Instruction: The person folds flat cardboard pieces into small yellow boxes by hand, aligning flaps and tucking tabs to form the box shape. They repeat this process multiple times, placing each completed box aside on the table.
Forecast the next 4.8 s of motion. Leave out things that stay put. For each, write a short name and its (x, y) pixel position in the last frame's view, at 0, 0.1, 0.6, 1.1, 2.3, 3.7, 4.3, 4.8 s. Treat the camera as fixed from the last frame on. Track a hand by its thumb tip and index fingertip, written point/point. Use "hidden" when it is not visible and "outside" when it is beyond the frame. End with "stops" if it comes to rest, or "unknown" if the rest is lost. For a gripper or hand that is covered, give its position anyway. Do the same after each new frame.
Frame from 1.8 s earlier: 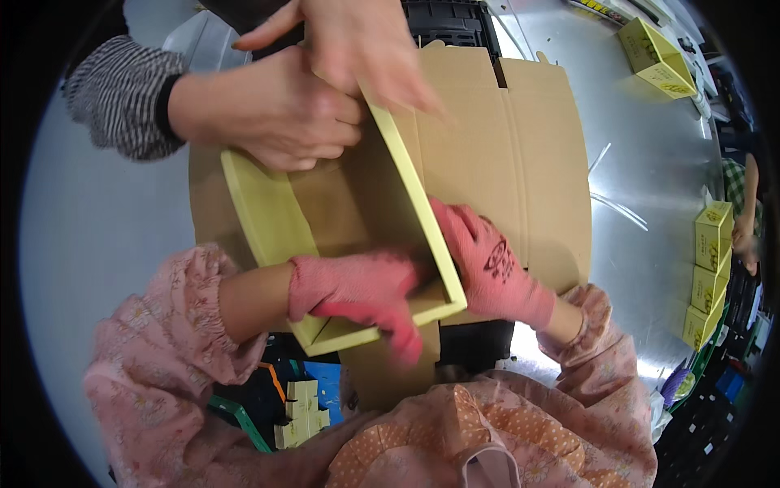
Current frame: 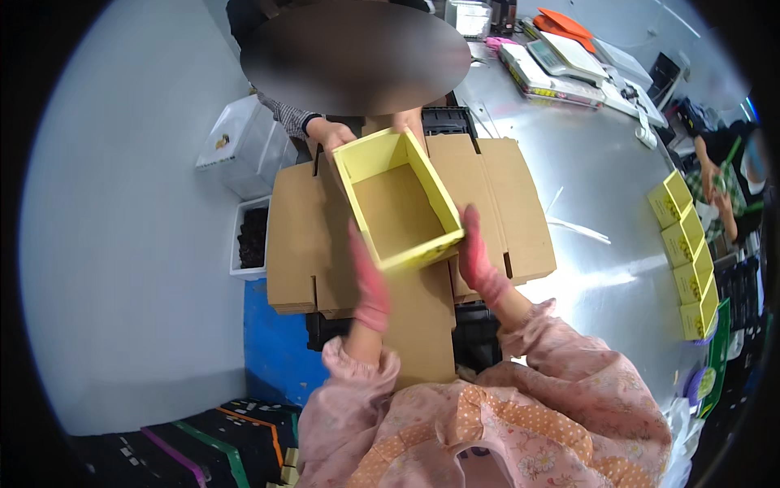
yellow cardboard box: (397, 201) (390, 199) (559, 130) stops
yellow cardboard box: (408, 250) (408, 250) (404, 232) (400, 232) (409, 236) (398, 207) (387, 203) (388, 194)
left hand: (342, 245)/(343, 219) (345, 233)/(356, 207) (284, 260)/(261, 267) (336, 261)/(319, 251) (381, 292)/(388, 242) (408, 269)/(376, 256) (393, 253)/(360, 227) (392, 286)/(376, 274)
right hand: (478, 194)/(456, 190) (458, 202)/(442, 194) (526, 234)/(542, 235) (484, 234)/(496, 222) (442, 245)/(430, 227) (464, 319)/(442, 310) (431, 238)/(428, 202) (441, 274)/(433, 253)

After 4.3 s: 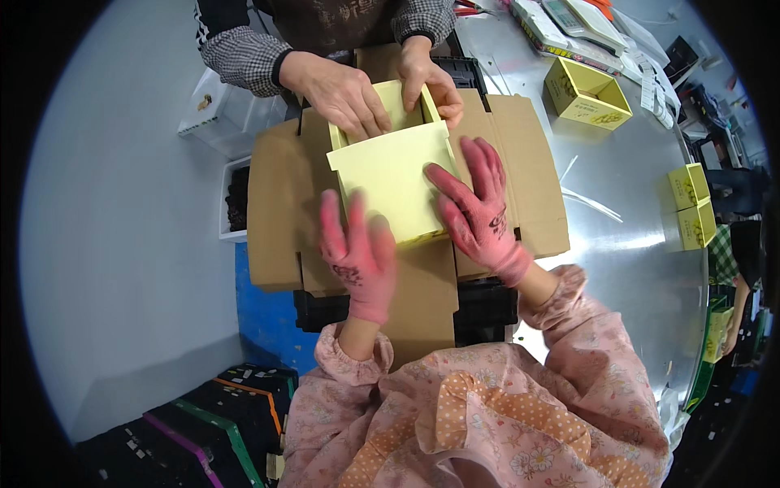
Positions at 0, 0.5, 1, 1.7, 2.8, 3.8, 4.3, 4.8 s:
yellow cardboard box: (392, 171) (393, 156) (402, 163) (389, 141) (367, 160) (647, 114) stops
yellow cardboard box: (420, 268) (420, 268) (420, 268) (420, 268) (420, 268) (412, 199) (402, 206) (405, 206)
left hand: (396, 221)/(357, 190) (393, 257)/(375, 244) (440, 277)/(464, 243) (347, 224)/(342, 195) (363, 239)/(354, 210) (264, 229)/(236, 233) (363, 232)/(348, 222) (329, 225)/(298, 212)
right hand: (443, 205)/(442, 162) (452, 248)/(444, 222) (446, 250)/(452, 194) (416, 255)/(402, 200) (408, 255)/(388, 217) (554, 217)/(576, 208) (472, 228)/(486, 215) (483, 221)/(516, 187)

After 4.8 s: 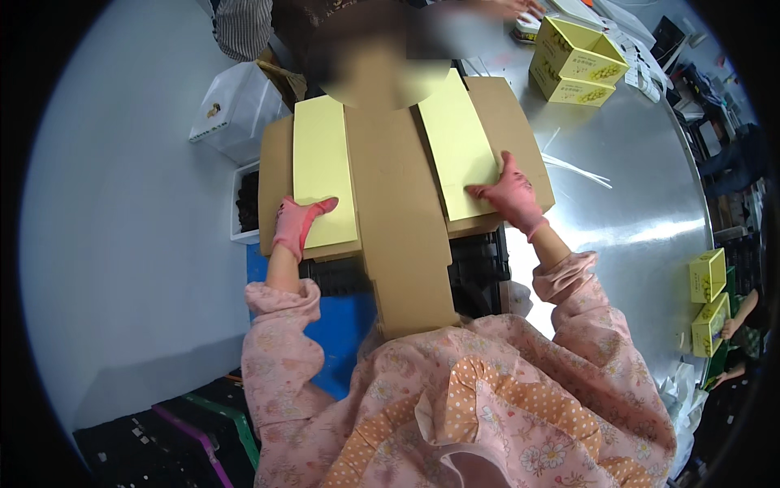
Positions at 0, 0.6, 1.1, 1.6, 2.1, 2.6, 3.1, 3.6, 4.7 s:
yellow cardboard box: (396, 177) (392, 157) (389, 150) (387, 131) (393, 131) (380, 124) (381, 125) (389, 116) (365, 134)
left hand: (331, 203)/(303, 195) (369, 240)/(384, 193) (368, 221)/(370, 179) (403, 207)/(381, 176) (390, 190)/(377, 173) (382, 165)/(342, 140) (405, 202)/(393, 183) (430, 219)/(438, 214) (394, 226)/(380, 180)
right hand: (469, 187)/(499, 157) (433, 175)/(414, 165) (446, 216)/(448, 172) (417, 181)/(421, 164) (467, 244)/(448, 216) (419, 146)/(420, 108) (437, 193)/(427, 175) (444, 220)/(436, 161) (435, 224)/(425, 200)

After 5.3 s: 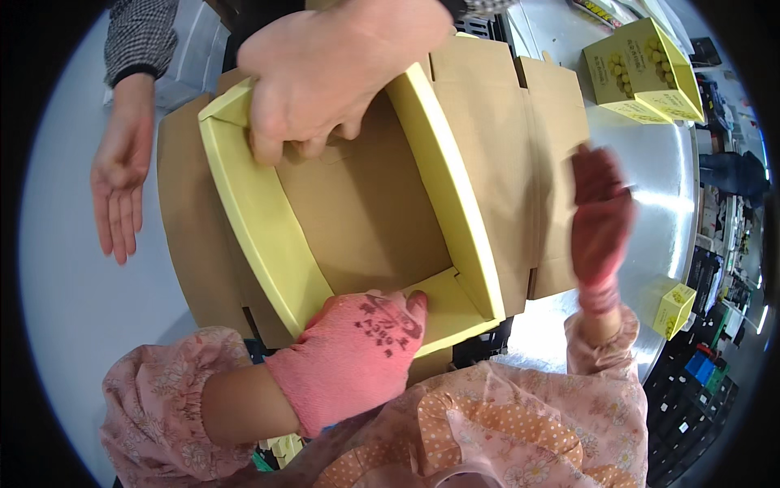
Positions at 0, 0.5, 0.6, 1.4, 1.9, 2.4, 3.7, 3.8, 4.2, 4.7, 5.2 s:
yellow cardboard box: (353, 207) (348, 197) (338, 198) (393, 198) (369, 209) (387, 198) (736, 190) stops
yellow cardboard box: (500, 177) (500, 177) (500, 177) (500, 177) (500, 177) (500, 177) (399, 207) (398, 213) (404, 224) (406, 225) (409, 214)
left hand: (391, 365)/(400, 310) (396, 367)/(410, 305) (398, 358)/(413, 298) (292, 365)/(278, 304) (302, 330)/(333, 282) (311, 325)/(338, 284) (215, 271)/(193, 261) (206, 275)/(185, 272) (222, 300)/(187, 296) (218, 309)/(187, 278) (329, 287)/(253, 270)
right hand: (624, 198)/(601, 153) (501, 206)/(454, 151) (496, 193)/(460, 139) (450, 334)/(407, 305) (432, 363)/(378, 316) (450, 358)/(374, 316) (572, 240)/(578, 224) (570, 244)/(575, 230) (576, 240)/(585, 228) (604, 228)/(617, 213) (508, 268)/(552, 233)

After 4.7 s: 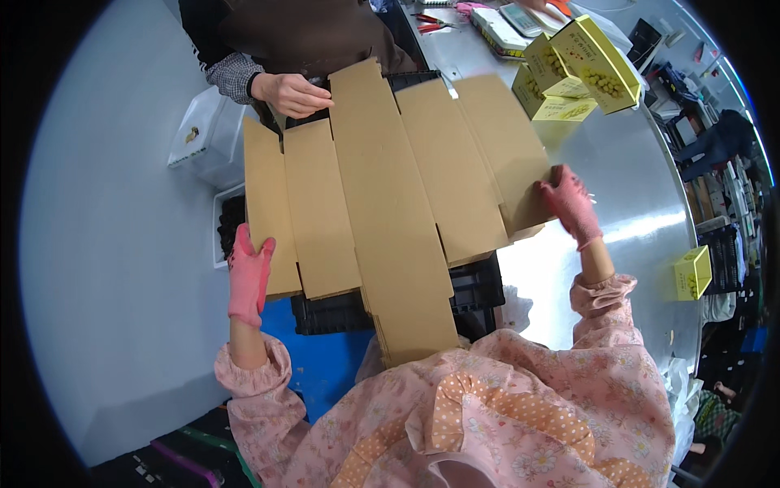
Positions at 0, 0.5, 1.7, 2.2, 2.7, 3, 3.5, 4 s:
yellow cardboard box: (388, 195) (393, 198) (403, 184) (389, 163) (342, 143) (358, 144) (359, 137) (361, 145)
left hand: (270, 239)/(254, 224) (346, 260)/(295, 242) (382, 271)/(387, 231) (410, 229)/(404, 183) (371, 194)/(340, 191) (376, 189)/(360, 174) (350, 161)/(330, 143) (368, 202)/(342, 163)
right hand: (537, 182)/(549, 173) (468, 224)/(497, 197) (488, 235)/(459, 215) (416, 212)/(435, 195) (447, 295)/(411, 286) (409, 177)/(409, 135) (411, 127)/(422, 108) (411, 188)/(385, 150)

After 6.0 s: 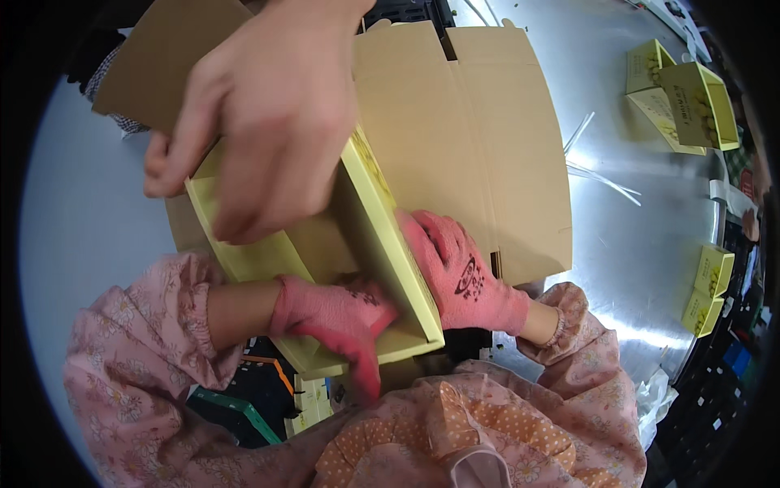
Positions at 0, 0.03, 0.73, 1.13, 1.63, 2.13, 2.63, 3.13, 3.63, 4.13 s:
yellow cardboard box: (319, 250) (316, 258) (290, 290) (283, 282) (264, 323) (289, 395) stops
flat cardboard box blank: (463, 152) (463, 152) (463, 152) (463, 152) (463, 152) (463, 152) (463, 152) (463, 152) (372, 240) (370, 229)
left hand: (375, 398)/(420, 321) (374, 397)/(418, 322) (348, 332)/(324, 297) (354, 311)/(347, 273) (351, 301)/(335, 260) (336, 295)/(314, 255) (203, 274)/(208, 235) (228, 261)/(197, 249) (234, 275)/(223, 273) (228, 260)/(208, 267)
right hand: (402, 300)/(399, 212) (404, 300)/(400, 212) (413, 356)/(377, 310) (431, 385)/(392, 315) (414, 345)/(383, 321) (517, 257)/(537, 191) (643, 152)/(628, 116) (572, 177)/(583, 143) (561, 215)/(574, 206) (567, 214)/(594, 198)

